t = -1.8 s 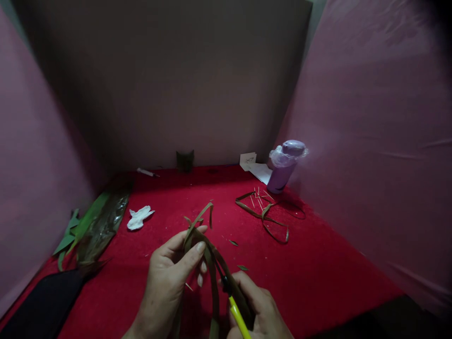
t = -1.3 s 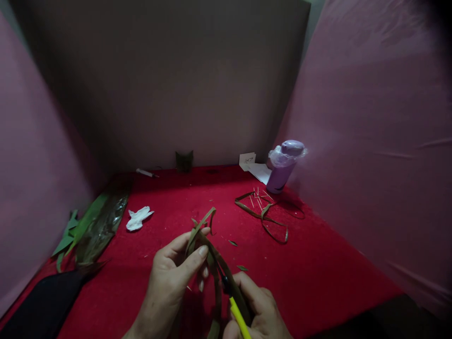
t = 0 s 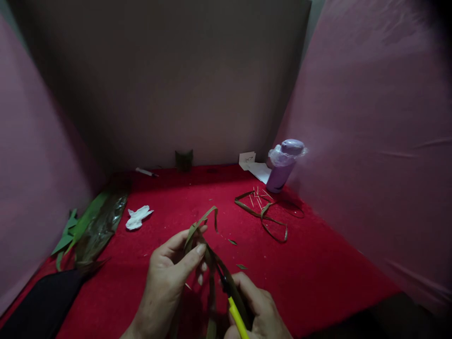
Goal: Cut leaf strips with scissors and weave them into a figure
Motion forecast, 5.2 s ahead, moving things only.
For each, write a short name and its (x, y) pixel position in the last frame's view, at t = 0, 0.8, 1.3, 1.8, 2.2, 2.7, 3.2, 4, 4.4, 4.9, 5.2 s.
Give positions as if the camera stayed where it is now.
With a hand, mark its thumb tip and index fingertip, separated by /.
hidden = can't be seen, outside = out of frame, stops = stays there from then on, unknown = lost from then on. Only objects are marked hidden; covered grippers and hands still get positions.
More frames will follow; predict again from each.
scissors with yellow and red handles: (230, 299) (231, 295) (261, 234) (290, 154) (268, 212) (271, 202) (248, 219) (256, 219) stops
split green leaf with long strips: (198, 239) (197, 242) (195, 249) (196, 251) (196, 251) (195, 252) (193, 252) (211, 220) (216, 225) stops
thin leaf strip offcut: hidden hidden (270, 239) (288, 206) (290, 208) (292, 211) stops
left hand: (206, 245)/(204, 228) (208, 247)/(204, 229) (200, 240)/(197, 225) (201, 239)/(197, 223) (200, 239)/(197, 224) (200, 237)/(198, 224) (195, 233)/(192, 221) (173, 177)/(177, 181) (207, 217)/(206, 223) (214, 223)/(211, 232) (215, 222)/(212, 232)
right hand: (215, 335)/(227, 305) (218, 318)/(223, 303) (246, 241)/(255, 237) (278, 156)/(289, 140) (255, 208)/(259, 199) (266, 207)/(268, 195) (242, 230)/(236, 220) (212, 241)/(218, 248) (215, 233)/(218, 240) (215, 237)/(217, 244) (216, 233)/(217, 244)

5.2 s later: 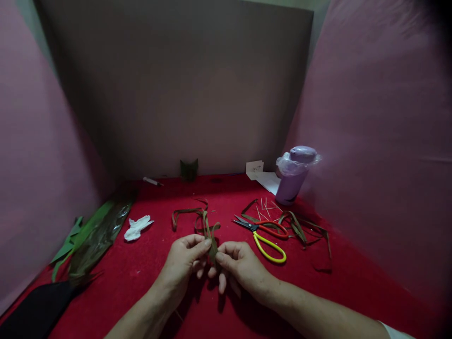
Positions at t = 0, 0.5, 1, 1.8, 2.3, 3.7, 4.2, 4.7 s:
split green leaf with long strips: (211, 241) (208, 239) (208, 238) (207, 237) (206, 237) (219, 234) (214, 230) (212, 225)
left hand: (213, 238)/(210, 249) (214, 242)/(210, 247) (214, 242)/(210, 248) (217, 244)/(213, 245) (216, 244)/(213, 238) (222, 247)/(218, 244) (216, 240)/(219, 245) (216, 240)/(215, 241)
right hand: (213, 252)/(216, 264) (214, 252)/(215, 262) (212, 256)/(218, 265) (213, 259)/(217, 266) (214, 257)/(215, 265) (223, 253)/(219, 260) (221, 255)/(218, 256) (217, 258)/(221, 260)

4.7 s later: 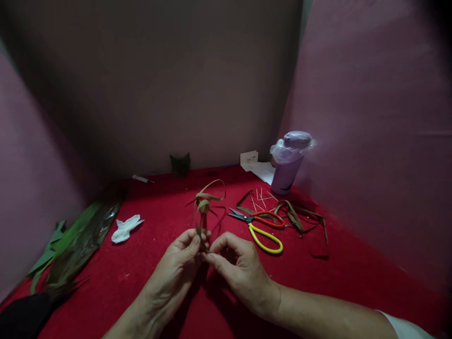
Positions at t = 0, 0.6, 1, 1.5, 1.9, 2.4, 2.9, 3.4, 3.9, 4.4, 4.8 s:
split green leaf with long strips: (201, 221) (202, 226) (201, 226) (201, 227) (207, 230) (208, 230) (206, 231) stops
left hand: (206, 237)/(205, 238) (204, 239)/(204, 237) (204, 240)/(204, 235) (204, 239)/(203, 235) (213, 245)/(215, 239) (208, 237)/(213, 238) (209, 238)/(212, 244) (210, 239)/(213, 244) (213, 242)/(214, 244) (209, 241)/(213, 253) (207, 238)/(210, 242)
right hand: (209, 255)/(213, 257) (208, 256)/(209, 250) (210, 252)/(209, 252) (213, 247)/(216, 252) (213, 244)/(220, 251) (213, 244)/(214, 249) (207, 255)/(211, 255) (211, 247)/(213, 254) stops

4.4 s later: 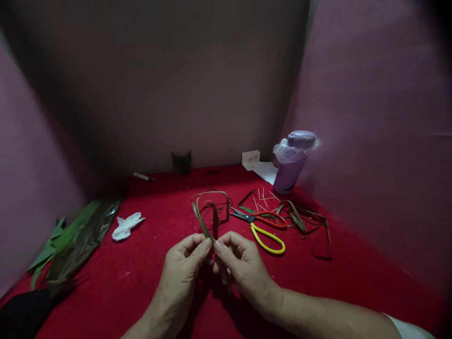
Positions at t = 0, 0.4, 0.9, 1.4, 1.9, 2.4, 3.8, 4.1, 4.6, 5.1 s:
split green leaf with long strips: (208, 231) (206, 231) (203, 232) (208, 232) (209, 231) (210, 231) (204, 231) (204, 233) (202, 232) (201, 236)
left hand: (212, 240)/(215, 252) (209, 237)/(212, 241) (206, 239)/(199, 238) (211, 242)/(207, 246) (214, 244)/(210, 248) (214, 244)/(210, 247) (211, 239)/(211, 247) (210, 238)/(206, 246) stops
right hand: (214, 243)/(216, 254) (214, 243)/(216, 256) (212, 247)/(213, 257) (218, 246)/(218, 244) (215, 246)/(215, 246) (216, 247)/(211, 249) (213, 241)/(216, 249) (209, 256)/(213, 261) (211, 249)/(217, 258) (208, 252)/(213, 254)

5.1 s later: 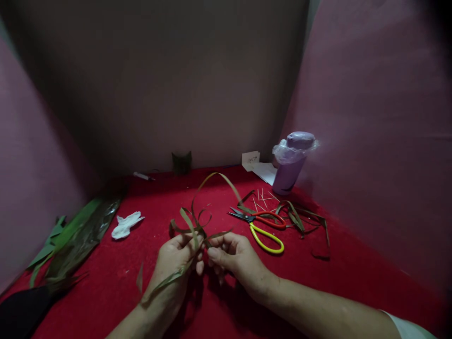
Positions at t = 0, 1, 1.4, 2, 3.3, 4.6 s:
split green leaf with long strips: (200, 234) (200, 235) (201, 235) (197, 232) (186, 244) (185, 227)
left hand: (208, 234)/(204, 244) (204, 235)/(199, 247) (207, 237)/(202, 245) (204, 233)/(203, 239) (197, 238)/(194, 255) (196, 233)/(197, 240)
right hand: (207, 250)/(212, 252) (207, 251)/(215, 251) (208, 250)/(216, 251) (212, 241)/(215, 237) (173, 204)/(160, 208) (217, 201)/(217, 205)

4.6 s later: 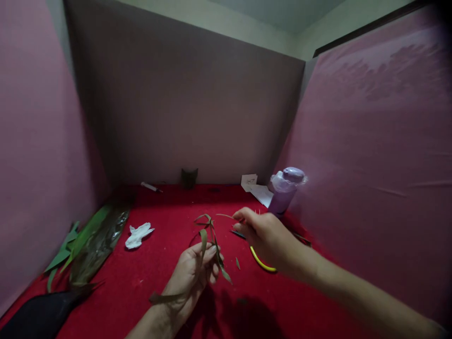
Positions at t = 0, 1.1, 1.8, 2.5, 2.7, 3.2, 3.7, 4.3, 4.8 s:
split green leaf with long strips: (210, 241) (220, 245) (221, 245) (223, 248) (223, 248) (223, 246) stops
left hand: (220, 247)/(218, 253) (226, 253)/(225, 255) (231, 253)/(230, 261) (232, 256)/(230, 263) (230, 254)/(228, 263) (232, 257)/(229, 266) (233, 257)/(228, 262) (231, 253)/(225, 256) (233, 256)/(226, 257)
right hand: (238, 223)/(235, 225) (242, 257)/(235, 266) (232, 252)/(234, 262) (232, 255)/(237, 255) (234, 256)/(238, 255) (230, 257)/(235, 254) (230, 259)/(235, 252) (227, 253)/(238, 266) (231, 258)/(242, 268)

